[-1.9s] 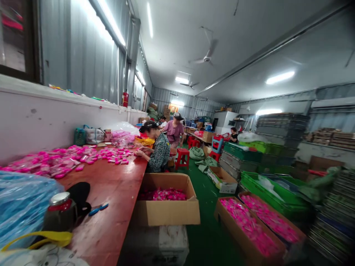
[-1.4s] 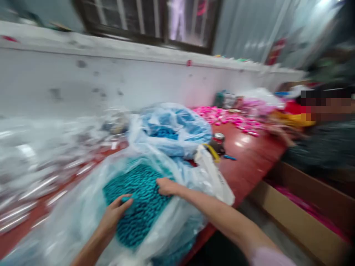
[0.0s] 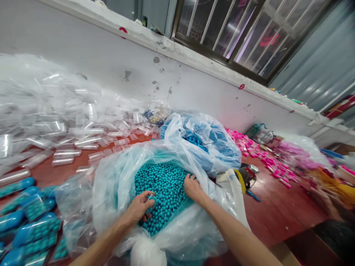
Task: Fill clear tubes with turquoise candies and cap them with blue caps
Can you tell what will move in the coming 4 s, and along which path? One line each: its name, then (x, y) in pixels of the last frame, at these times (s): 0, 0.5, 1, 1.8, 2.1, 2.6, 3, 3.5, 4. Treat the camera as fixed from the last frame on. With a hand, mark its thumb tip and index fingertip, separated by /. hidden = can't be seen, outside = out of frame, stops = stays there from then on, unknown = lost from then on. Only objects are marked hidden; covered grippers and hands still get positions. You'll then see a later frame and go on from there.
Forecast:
clear plastic tube: (149, 201) (150, 200) (150, 203) (151, 203) (152, 202) (155, 205) (156, 207) (154, 204) (154, 204)
blue tube cap: hidden hidden hidden (166, 181) (159, 194) (161, 199) (162, 200) (158, 195) (157, 195)
left hand: (158, 199)/(155, 195) (159, 199)/(155, 195) (157, 200)/(156, 196) (155, 196)/(154, 190) (158, 200)/(158, 190) (162, 200)/(162, 193) (162, 202)/(164, 195) (159, 199)/(157, 186) (159, 203)/(156, 185)

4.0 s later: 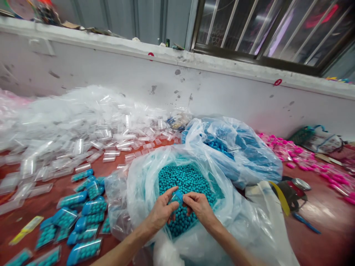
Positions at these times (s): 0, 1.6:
left hand: (179, 203)/(177, 187) (182, 201)/(181, 194)
right hand: (182, 196)/(182, 207) (172, 226)/(178, 186)

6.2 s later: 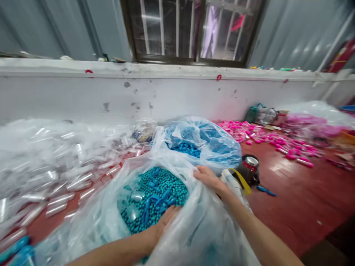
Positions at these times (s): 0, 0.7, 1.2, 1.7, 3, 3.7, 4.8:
clear plastic bag of turquoise candies: (155, 205) (156, 210) (153, 218) (147, 230) stops
clear plastic tube: hidden hidden hidden (125, 234) (113, 245) (115, 260) (114, 260)
blue tube cap: hidden hidden hidden hidden (161, 212) (149, 218) (146, 223)
right hand: (192, 175)/(192, 176) (197, 184)/(194, 183) (135, 204)/(135, 205) (150, 208)/(144, 211) (169, 211)/(165, 213) (156, 217)/(153, 217) (151, 220)/(151, 224)

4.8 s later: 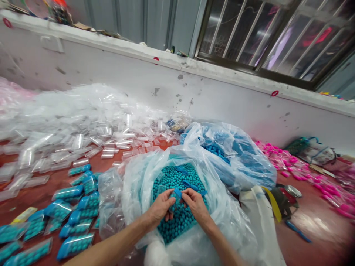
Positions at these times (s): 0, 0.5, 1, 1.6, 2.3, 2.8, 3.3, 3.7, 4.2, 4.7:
clear plastic tube: (172, 202) (171, 203) (173, 202) (170, 210) (65, 206) stops
blue tube cap: (177, 194) (174, 195) (175, 194) (169, 199) (41, 214) stops
clear plastic tube: hidden hidden hidden hidden (165, 191) (165, 203) (178, 199) (177, 198) (172, 201) (170, 199)
right hand: (182, 193)/(180, 197) (179, 199)/(176, 201) (174, 205)/(174, 184) (163, 224)/(168, 187) (170, 187)/(170, 186) (195, 204)/(192, 206) (187, 201)/(182, 197) (184, 186)/(183, 187) (186, 193)/(187, 192) (187, 195)/(186, 192)

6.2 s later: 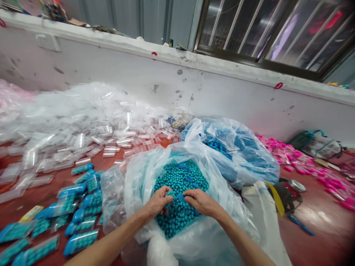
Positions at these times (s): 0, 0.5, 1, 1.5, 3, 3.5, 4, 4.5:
clear plastic tube: (169, 197) (170, 199) (171, 199) (168, 200) (109, 184) (90, 193) stops
blue tube cap: (180, 197) (178, 199) (174, 192) (171, 192) (111, 177) (79, 192) stops
clear plastic tube: hidden hidden hidden hidden hidden (168, 181) (175, 219) (177, 200)
left hand: (175, 197)/(173, 194) (176, 200)/(175, 195) (176, 195)/(174, 186) (174, 194)/(173, 190) (114, 182)/(112, 172) (164, 184)/(169, 176) (176, 226)/(174, 223) (181, 196)/(179, 196)
right hand: (184, 197)/(182, 204) (185, 199)/(186, 207) (180, 191)/(183, 203) (179, 198)/(174, 195) (180, 194)/(178, 187) (171, 186)/(167, 184) (201, 221)/(202, 229) (199, 192)/(194, 191)

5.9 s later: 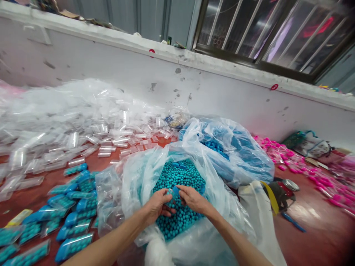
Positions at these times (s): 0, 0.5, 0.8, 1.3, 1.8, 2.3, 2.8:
clear plastic tube: (170, 198) (171, 201) (171, 201) (172, 203) (171, 204) stops
left hand: (176, 194)/(174, 195) (177, 195)/(176, 191) (177, 195)/(174, 188) (178, 197)/(176, 192) (176, 196)/(174, 187) (177, 193)/(174, 192) (177, 195)/(174, 198)
right hand: (181, 190)/(174, 187) (180, 191)/(174, 193) (178, 193)/(173, 200) (180, 194)/(177, 186) (166, 215)/(171, 187) (167, 215)/(170, 191) (166, 218)/(169, 190)

